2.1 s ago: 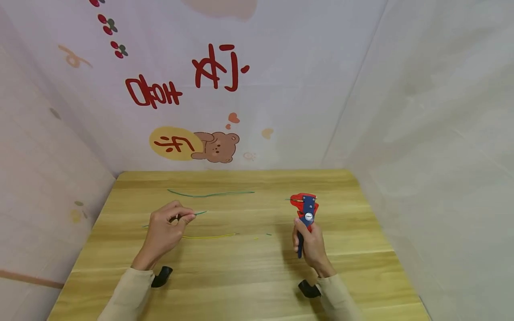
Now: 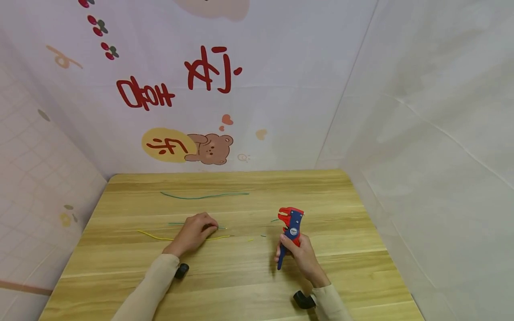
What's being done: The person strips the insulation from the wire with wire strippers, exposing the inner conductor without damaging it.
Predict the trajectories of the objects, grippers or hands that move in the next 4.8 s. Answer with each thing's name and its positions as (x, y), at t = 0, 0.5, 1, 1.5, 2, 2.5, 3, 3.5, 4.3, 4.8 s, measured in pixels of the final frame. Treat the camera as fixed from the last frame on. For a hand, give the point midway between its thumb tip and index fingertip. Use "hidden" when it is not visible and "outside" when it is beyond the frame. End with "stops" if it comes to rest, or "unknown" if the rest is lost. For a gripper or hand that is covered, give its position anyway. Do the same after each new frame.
red and blue wire stripper: (292, 231) (292, 231) (291, 233) (288, 233) (287, 235) (287, 235) (286, 235) (286, 232) (279, 230) (273, 231)
longer green wire: (204, 197) (204, 197) (204, 197) (204, 197) (203, 197) (205, 200) (206, 199) (207, 194) (201, 215) (205, 218)
left hand: (216, 231) (217, 230) (212, 207) (210, 197) (213, 196) (215, 204) (214, 200) (217, 196) (207, 219) (209, 224)
right hand: (280, 241) (281, 240) (280, 242) (277, 244) (276, 245) (276, 245) (276, 245) (274, 244) (268, 241) (261, 244)

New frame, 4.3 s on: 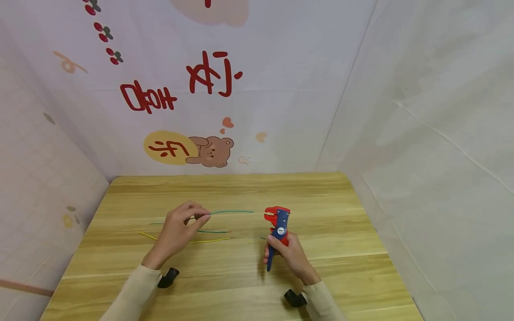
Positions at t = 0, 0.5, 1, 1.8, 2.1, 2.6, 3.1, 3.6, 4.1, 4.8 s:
red and blue wire stripper: (279, 231) (272, 232) stops
longer green wire: (202, 215) (206, 219) (208, 220) stops
left hand: (208, 220) (209, 225) (213, 225) stops
right hand: (267, 241) (260, 245) (258, 248) (257, 248) (256, 248) (260, 244) stops

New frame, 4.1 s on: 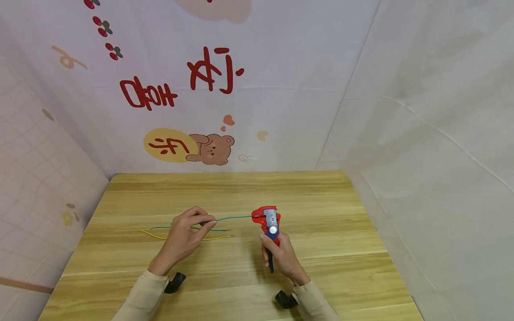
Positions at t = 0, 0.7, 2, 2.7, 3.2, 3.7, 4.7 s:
red and blue wire stripper: (271, 230) (271, 230) (282, 231) stops
longer green wire: (207, 221) (208, 222) (193, 219) (196, 209) (197, 205) (194, 206) (193, 208)
left hand: (214, 226) (213, 227) (204, 222) (209, 213) stops
right hand: (261, 245) (261, 245) (270, 242) stops

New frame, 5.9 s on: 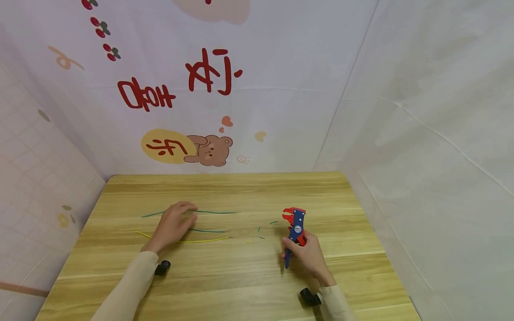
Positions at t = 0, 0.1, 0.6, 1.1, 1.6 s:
red and blue wire stripper: (296, 230) (299, 228) (315, 225) (326, 224) (328, 225)
left hand: (195, 215) (193, 216) (182, 222) (177, 226) (178, 230)
right hand: (285, 241) (288, 239) (308, 236) (321, 232) (326, 231)

